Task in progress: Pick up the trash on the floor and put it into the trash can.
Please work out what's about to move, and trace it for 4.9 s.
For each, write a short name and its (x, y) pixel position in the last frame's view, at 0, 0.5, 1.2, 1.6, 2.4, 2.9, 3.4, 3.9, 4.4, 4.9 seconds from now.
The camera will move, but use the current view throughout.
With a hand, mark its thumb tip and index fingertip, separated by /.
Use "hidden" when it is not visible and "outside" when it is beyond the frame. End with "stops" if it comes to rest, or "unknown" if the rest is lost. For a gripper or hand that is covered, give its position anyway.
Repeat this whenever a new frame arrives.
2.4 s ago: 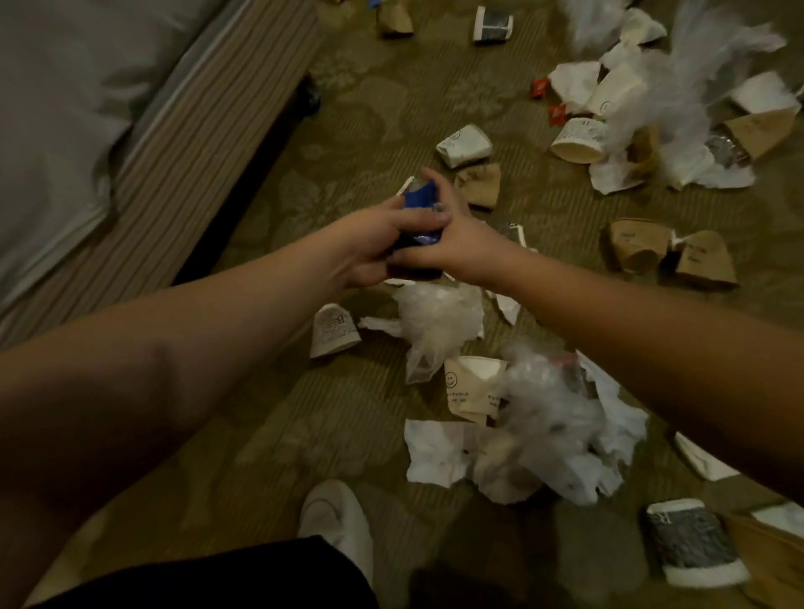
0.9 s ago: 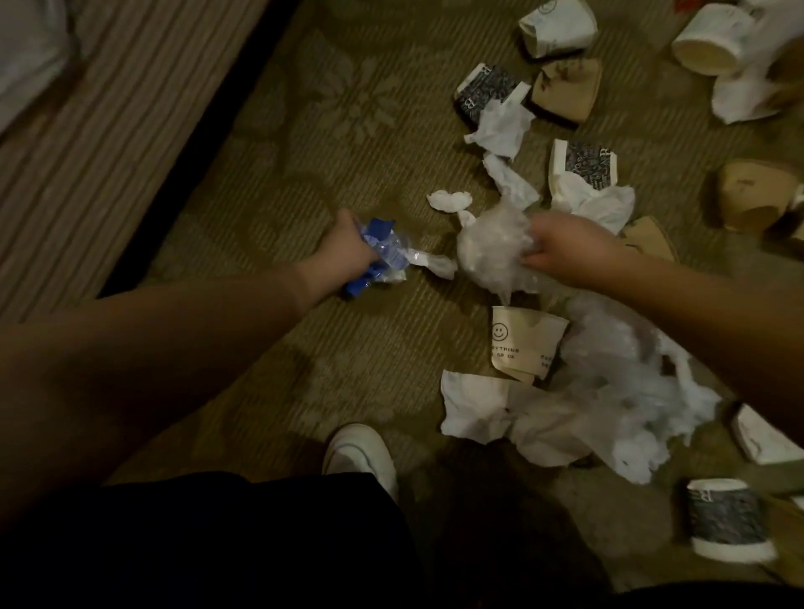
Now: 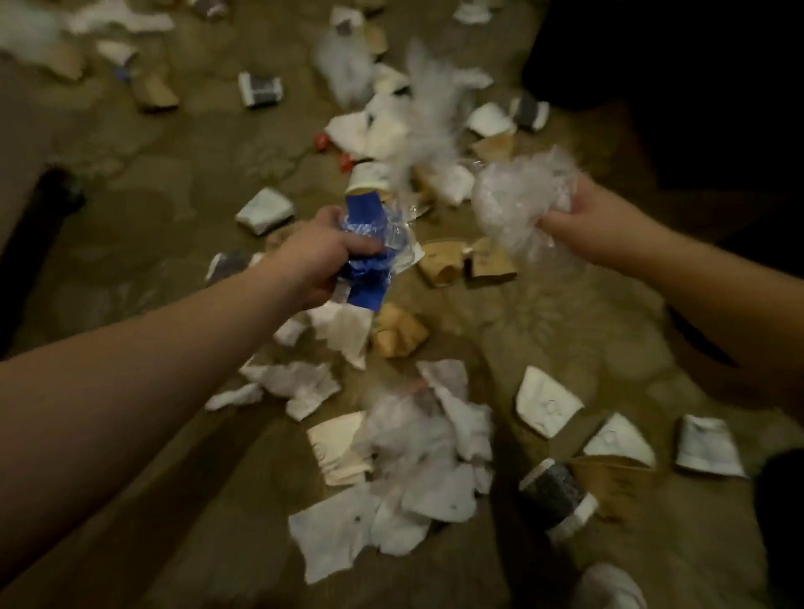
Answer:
crushed plastic bottle with blue label: (373, 241) (744, 167) outside outside hidden hidden hidden hidden hidden hidden
crumpled clear plastic wad: (521, 203) outside outside outside hidden hidden hidden hidden hidden hidden
flattened white cup with faint print: (407, 254) hidden hidden outside hidden hidden hidden hidden hidden hidden
translucent plastic bag: (408, 437) (408, 437) (408, 437) (408, 437) (408, 437) (408, 437) (408, 437) (409, 415) (461, 368) (492, 393)
crumpled white napkins: (345, 525) (345, 525) (345, 525) (345, 525) (345, 525) (345, 525) (345, 525) (364, 522) (393, 501) (424, 487)
left hand: (390, 250)/(375, 223) (755, 177)/(738, 114) outside outside outside/(797, 175) (468, 367)/(471, 342) (321, 541)/(331, 504) (326, 537)/(351, 497) (344, 500)/(340, 498) (398, 475)/(400, 465)
right hand: (533, 213)/(534, 172) outside outside outside outside (557, 395)/(551, 367) (449, 534)/(435, 497) (448, 467)/(423, 420) (479, 370)/(482, 348) (531, 436)/(517, 407)

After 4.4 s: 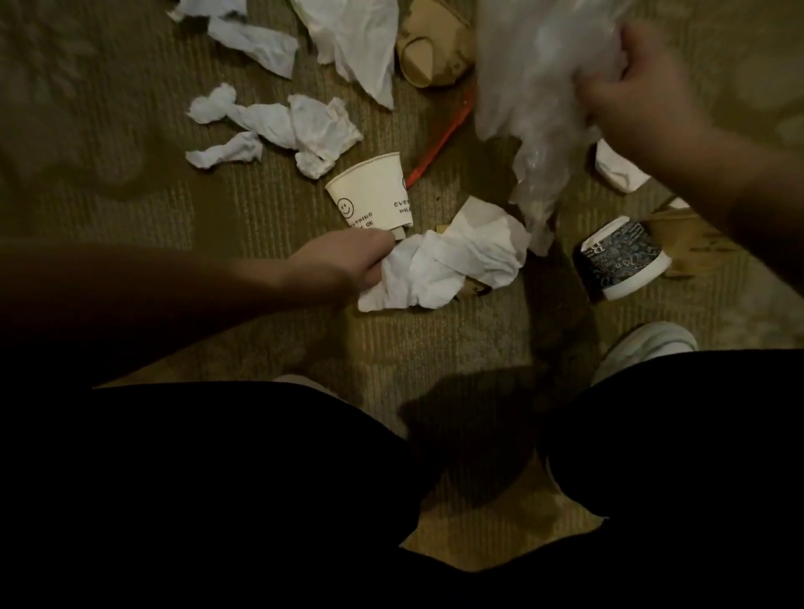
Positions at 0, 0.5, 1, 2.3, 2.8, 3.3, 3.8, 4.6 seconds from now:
translucent plastic bag: (543, 82) (570, 132) (581, 134) (577, 110) (548, 63) (620, 40) outside hidden
crumpled white napkins: (440, 261) (474, 246) (476, 269) (509, 161) (482, 130) (575, 16) outside hidden
small white tissue strip: hidden (532, 226) (520, 229) (536, 234) (540, 225) (542, 211) stops
left hand: (383, 263)/(378, 260) (445, 233)/(445, 224) (470, 257)/(496, 220) (578, 101)/(551, 79) (535, 77)/(546, 68) outside outside unknown
right hand: (576, 75)/(582, 41) (616, 184)/(602, 150) (608, 209)/(607, 161) (565, 78)/(556, 61) (536, 130)/outside outside outside unknown

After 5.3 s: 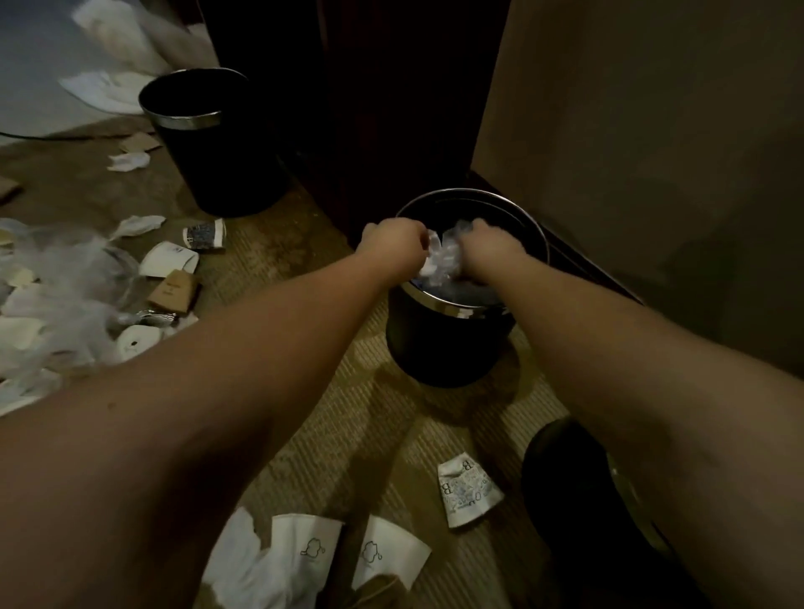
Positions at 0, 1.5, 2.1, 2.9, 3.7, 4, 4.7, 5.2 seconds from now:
long white tissue: (241, 565) (241, 565) (241, 565) (241, 565) (241, 565) (211, 569) outside (323, 561)
flattened brown paper cup: outside outside outside outside outside outside outside (300, 565)
black patterned paper cup: outside outside outside outside outside outside outside (465, 498)
flattened brown paper cup with lettering: (383, 594) (383, 594) (383, 594) (391, 580) (382, 579) (384, 584) (400, 585) (455, 450)
crushed white cup with letter print: (467, 490) (467, 490) (467, 490) (467, 490) (467, 490) (467, 490) (467, 490) (459, 471)
left hand: (419, 246)/(428, 236) outside outside outside outside outside/(258, 581) outside/(263, 573) (297, 574)/(307, 547)
right hand: (457, 269)/(459, 238) outside outside outside outside/(395, 585) outside/(398, 550) outside/(418, 595) (461, 496)/(465, 489)

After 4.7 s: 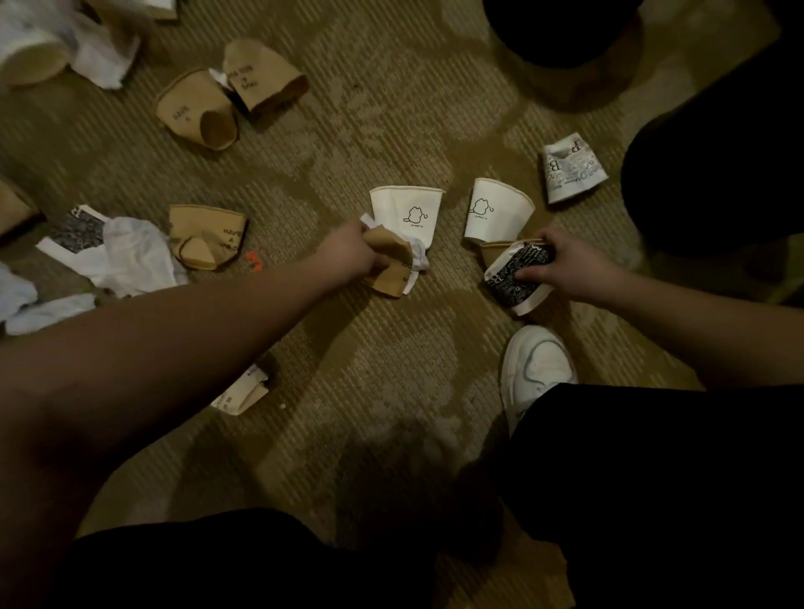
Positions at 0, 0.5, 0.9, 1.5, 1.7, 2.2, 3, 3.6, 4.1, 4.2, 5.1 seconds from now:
long white tissue: (412, 255) (469, 186) (508, 121) hidden hidden hidden hidden hidden hidden hidden hidden
flattened brown paper cup: (389, 261) (435, 202) (467, 135) (492, 24) outside outside outside hidden hidden hidden hidden
black patterned paper cup: (519, 276) (589, 160) (559, 167) (593, 97) outside outside outside hidden hidden hidden hidden
flattened brown paper cup with lettering: (495, 252) (584, 118) (557, 131) (613, 21) outside outside hidden hidden hidden hidden hidden
crushed white cup with letter print: (572, 168) (582, 133) (591, 101) (608, 43) outside outside hidden hidden hidden hidden hidden
white paper cup with cloud logo: (407, 213) (407, 213) (407, 213) (407, 213) (407, 213) (407, 213) (407, 213) (407, 213) (407, 213) (407, 213) (422, 220)
left hand: (391, 264)/(371, 237) (432, 209)/(435, 190) (464, 140)/(462, 120) (479, 24)/outside outside outside outside outside (336, 175)/(333, 164) (341, 205)/(338, 193) (417, 233)/(398, 178)
right hand: (515, 278)/(523, 250) (588, 155)/(592, 150) (555, 153)/(580, 146) (597, 85)/(612, 62) outside outside outside outside (483, 181)/(478, 177) (493, 203)/(489, 195) (479, 234)/(508, 196)

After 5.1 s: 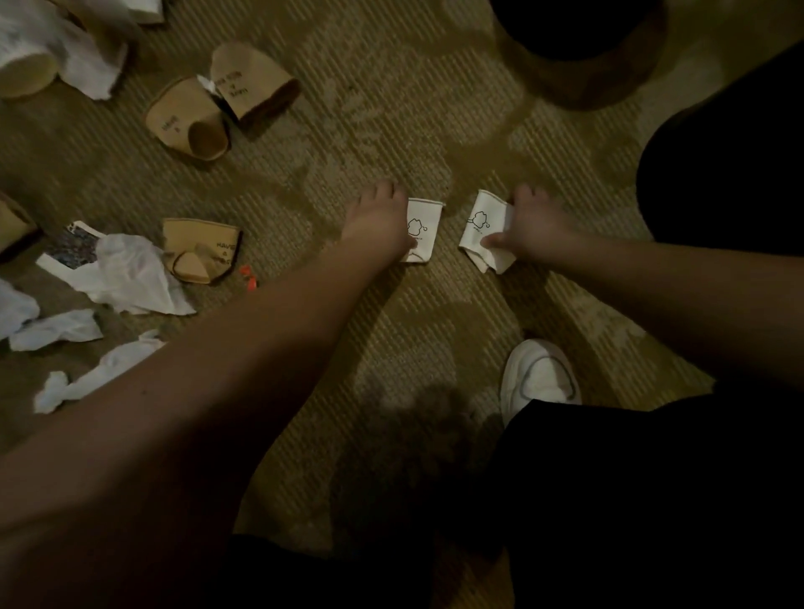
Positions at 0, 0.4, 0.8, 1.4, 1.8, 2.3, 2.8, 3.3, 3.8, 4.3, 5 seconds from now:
white paper cup with cloud logo: (420, 230) (403, 246) (286, 264) (214, 420) (242, 389) (221, 447) (201, 469) (180, 452) (166, 378) (159, 404) (115, 437)
white paper cup with cloud logo: (489, 231) (488, 232) (358, 236) (294, 342) (295, 347) (274, 335) (295, 338) (285, 344) (274, 344) (270, 349) (225, 370)
cream paper cup with smiley face: (212, 390) (212, 390) (212, 390) (212, 390) (213, 360) (186, 441) (157, 466) (137, 448) (165, 415) (166, 445) (123, 480)
thin red wrapper: (249, 278) (249, 278) (249, 278) (249, 278) (249, 278) (249, 350) (261, 345) (262, 344) (252, 335) (246, 337) (199, 352)
small twisted tissue scrap: hidden hidden hidden (77, 426) (77, 426) (77, 426) (77, 426) (77, 426) (77, 426) (77, 426) (102, 406)
left hand: (415, 243)/(396, 185) (404, 241)/(386, 215) (279, 249)/(280, 226) (206, 416)/(197, 400) (236, 383)/(213, 368) (211, 446)/(206, 431) (193, 469)/(186, 456) (176, 451)/(163, 431) (160, 375)/(139, 359) (149, 402)/(127, 384) (105, 439)/(76, 426)
right hand: (480, 243)/(513, 202) (485, 239)/(513, 212) (361, 229)/(368, 202) (282, 338)/(269, 329) (287, 344)/(285, 326) (263, 339)/(240, 318) (286, 335)/(281, 313) (281, 337)/(276, 327) (274, 330)/(269, 327) (268, 338)/(264, 329) (230, 357)/(219, 354)

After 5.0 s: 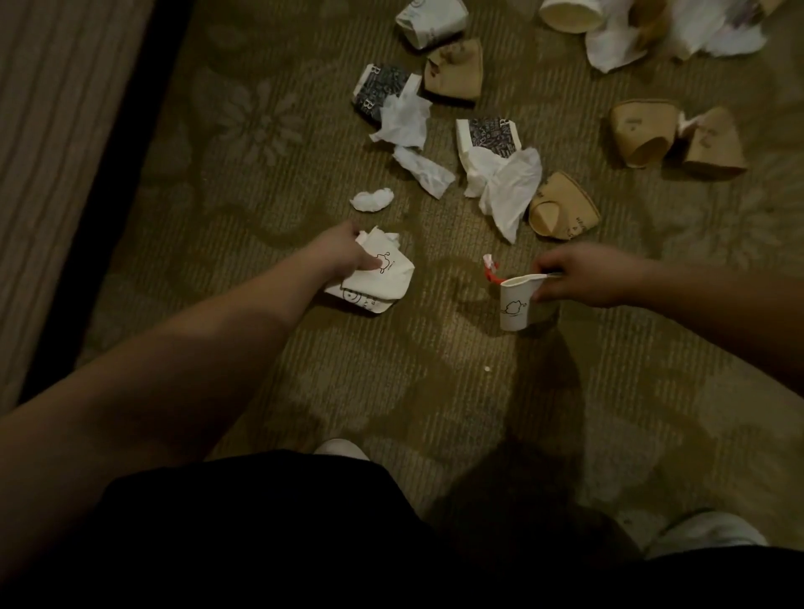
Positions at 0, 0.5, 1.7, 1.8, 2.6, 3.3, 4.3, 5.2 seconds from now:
white paper cup with cloud logo: (381, 265) (383, 269) hidden hidden outside outside outside hidden
white paper cup with cloud logo: (525, 303) (543, 309) hidden hidden outside outside hidden hidden
cream paper cup with smiley face: (358, 296) (362, 301) outside outside outside hidden hidden hidden
thin red wrapper: (491, 270) (509, 280) hidden hidden outside outside outside hidden
right hand: (532, 297)/(533, 289) (552, 303)/(545, 294) unknown

